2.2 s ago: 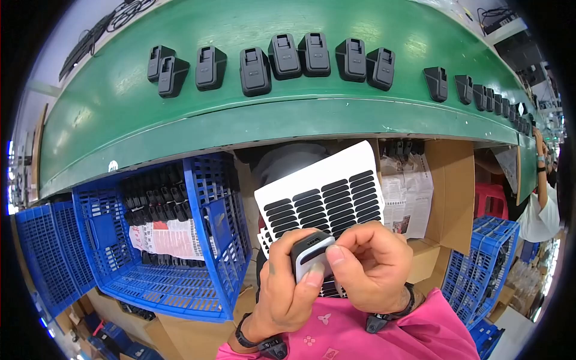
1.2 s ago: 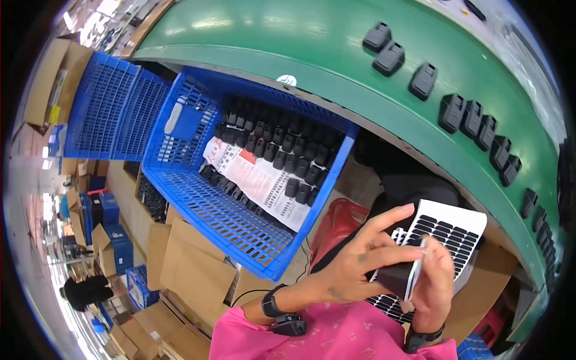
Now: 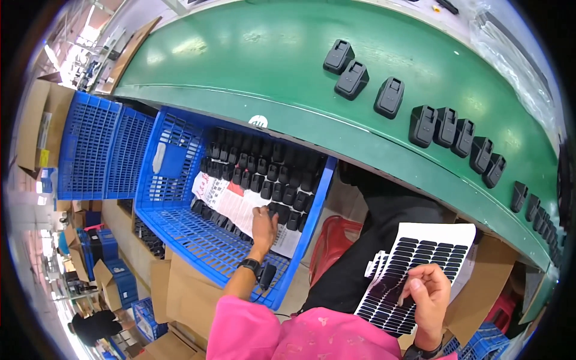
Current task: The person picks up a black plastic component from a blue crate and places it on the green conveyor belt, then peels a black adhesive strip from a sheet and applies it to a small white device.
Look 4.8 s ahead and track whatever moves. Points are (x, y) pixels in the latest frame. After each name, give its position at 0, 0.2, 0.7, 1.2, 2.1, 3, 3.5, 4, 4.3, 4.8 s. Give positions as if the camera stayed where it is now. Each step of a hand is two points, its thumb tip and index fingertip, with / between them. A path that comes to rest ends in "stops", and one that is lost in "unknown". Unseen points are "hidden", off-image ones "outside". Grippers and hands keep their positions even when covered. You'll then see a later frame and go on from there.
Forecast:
black charger dock: (389, 97) (389, 97) (389, 97) (389, 97) (366, 79) (367, 82) (434, 102) (434, 102) (434, 102) hidden
black charger dock: (422, 125) (422, 125) (422, 125) (422, 125) (373, 94) (346, 102) (394, 132) (412, 137) (425, 116) (410, 91)
pair of black charger docks: (487, 162) (487, 162) (487, 162) (487, 162) (487, 162) (487, 162) (487, 162) (462, 136) (460, 125) (466, 212)
left hand: (280, 216)/(267, 210) (284, 219)/(274, 218) (275, 210)/(267, 205) (322, 119)/(309, 97) (339, 82)/(328, 63) (322, 76)/(310, 60) (382, 105)/(372, 79) (429, 156)/(423, 129) (443, 121)/(425, 104) (425, 100)/(415, 91)
right hand: (414, 280)/(414, 272) (418, 281)/(418, 275) (422, 279)/(421, 273) (427, 231)/(435, 213) (424, 103)/(427, 103) (427, 238)/(433, 232) (479, 253)/(484, 248) (464, 153)/(481, 146) (463, 135)/(470, 128) (454, 108)/(459, 106)

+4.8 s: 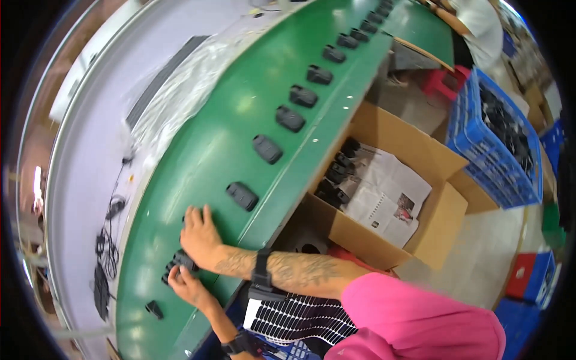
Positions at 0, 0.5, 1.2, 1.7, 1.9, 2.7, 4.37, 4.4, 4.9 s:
black charger dock: (154, 310) (154, 310) (154, 310) (154, 310) (154, 310) (165, 291) (168, 283) stops
black charger dock: (174, 286) (174, 286) (174, 286) (174, 286) (174, 286) (175, 284) (180, 275) stops
black charger dock: hidden hidden (178, 270) (177, 274) (179, 279) (173, 259) (371, 181) (369, 179) (360, 178)
black charger dock: (184, 261) (183, 273) (191, 262) (190, 261) (189, 266) hidden (379, 173) (376, 171) (366, 167)
pair of black charger docks: (287, 221) (359, 205) (354, 194) hidden hidden hidden hidden hidden hidden
left hand: (183, 267)/(180, 266) (177, 273)/(167, 278) (196, 264)/(179, 266) (199, 262)/(183, 265) (175, 288)/(159, 290) (176, 281)/(167, 281) (176, 285)/(167, 284) stops
right hand: (190, 237)/(191, 225) (359, 220)/(362, 203) (352, 189)/(351, 181) (353, 188)/(354, 186) (278, 258)/(268, 251) (186, 261)/(182, 245) (369, 187)/(375, 179) (367, 185)/(373, 176) (359, 180)/(359, 165)

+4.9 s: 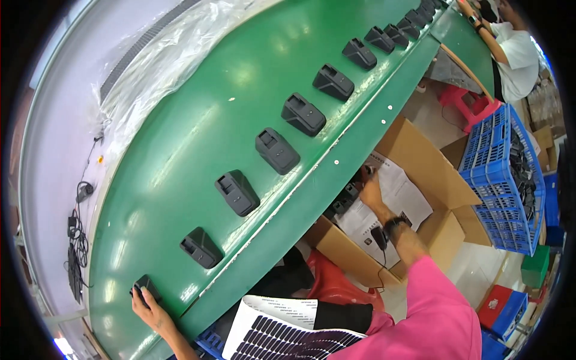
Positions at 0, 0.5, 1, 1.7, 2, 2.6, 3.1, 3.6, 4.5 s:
black charger dock: (137, 292) (150, 288) (142, 272) (154, 297) (306, 302) hidden hidden hidden hidden
black charger dock: (148, 287) (147, 295) (189, 296) (264, 289) (297, 282) hidden hidden hidden hidden
left hand: (145, 293)/(135, 289) (161, 319)/(152, 310) (223, 352)/(210, 349) (224, 347)/(211, 345) (196, 353)/(191, 348) (175, 323)/(171, 324) (175, 318)/(172, 320) (177, 321)/(175, 321) (178, 318)/(177, 319)
right hand: (357, 185)/(360, 168) (192, 321)/(175, 304) (150, 281)/(144, 260) (165, 304)/(162, 284) (323, 310)/(312, 289) (375, 173)/(381, 165) (373, 174)/(376, 168) (378, 176)/(380, 173) (387, 168)/(389, 168)

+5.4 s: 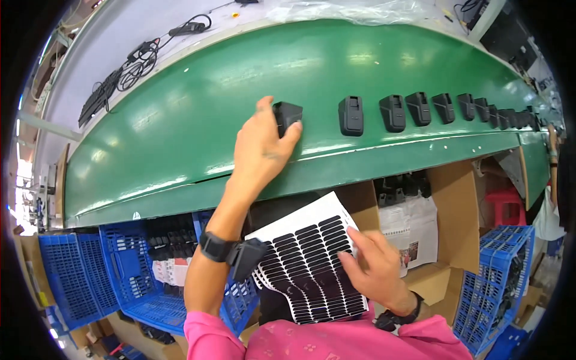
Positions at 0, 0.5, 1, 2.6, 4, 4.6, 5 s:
black charger dock with white base: (287, 117) (298, 256) (293, 251) (312, 276) (300, 276) (253, 277) (231, 275)
left hand: (296, 126)/(272, 101) (306, 260)/(297, 229) (300, 255)/(295, 226) (316, 284)/(312, 254) (295, 281)/(294, 250) (235, 267)/(256, 253) (215, 278)/(229, 254)
right hand: (346, 258)/(350, 238) (326, 238)/(341, 214) (326, 226)/(339, 221) (321, 273)/(326, 270) (312, 293)/(323, 279) (304, 255)/(302, 239) (304, 254)/(307, 252)

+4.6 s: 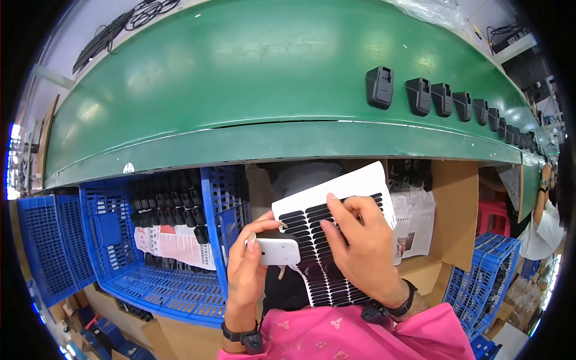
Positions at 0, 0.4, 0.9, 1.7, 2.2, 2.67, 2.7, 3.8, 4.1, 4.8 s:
black charger dock with white base: (276, 250) (253, 248) (320, 265) (333, 263) (333, 262) (332, 261) (331, 261) (332, 263) (331, 263) (310, 277)
left hand: (249, 238)/(271, 222) (224, 252)/(239, 221) (331, 277)/(311, 227) (342, 271)/(336, 236) (343, 269)/(335, 234) (334, 270)/(334, 236) (333, 269)/(333, 236) (326, 264)/(330, 233) (320, 261)/(329, 233) (312, 303)/(284, 255)
right hand: (330, 225)/(332, 206) (328, 225)/(335, 222) (358, 274)/(364, 264) (359, 266)/(366, 258) (357, 261)/(363, 256) (352, 260)/(358, 254) (352, 260)/(358, 255) (359, 250)/(361, 238) (364, 244)/(346, 231) (330, 239)/(316, 239)

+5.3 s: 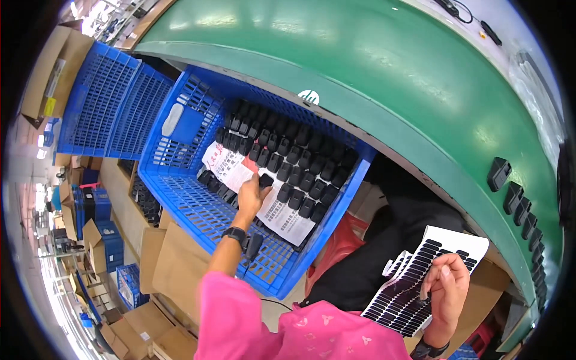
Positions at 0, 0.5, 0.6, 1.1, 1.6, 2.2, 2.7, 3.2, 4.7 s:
black charger dock with white base: (265, 182) (277, 182) hidden hidden hidden hidden hidden hidden hidden
black charger dock with white base: (499, 174) (499, 174) (499, 174) (488, 151) (421, 272) (428, 278) (431, 286) (432, 284) (431, 278)
left hand: (273, 188)/(261, 184) (276, 191)/(273, 182) (281, 186)/(278, 179) (492, 169)/(493, 135) (429, 290)/(440, 249) (438, 289)/(448, 256) (442, 298)/(451, 264) (443, 297)/(452, 265) (443, 289)/(449, 260)
right hand: (445, 267)/(440, 263) (457, 284)/(456, 278) (457, 284)/(459, 278) (450, 276)/(469, 264) (440, 256)/(456, 250) (459, 295)/(460, 293) (464, 293)/(464, 291) (464, 292)/(464, 291) (458, 281)/(460, 281)

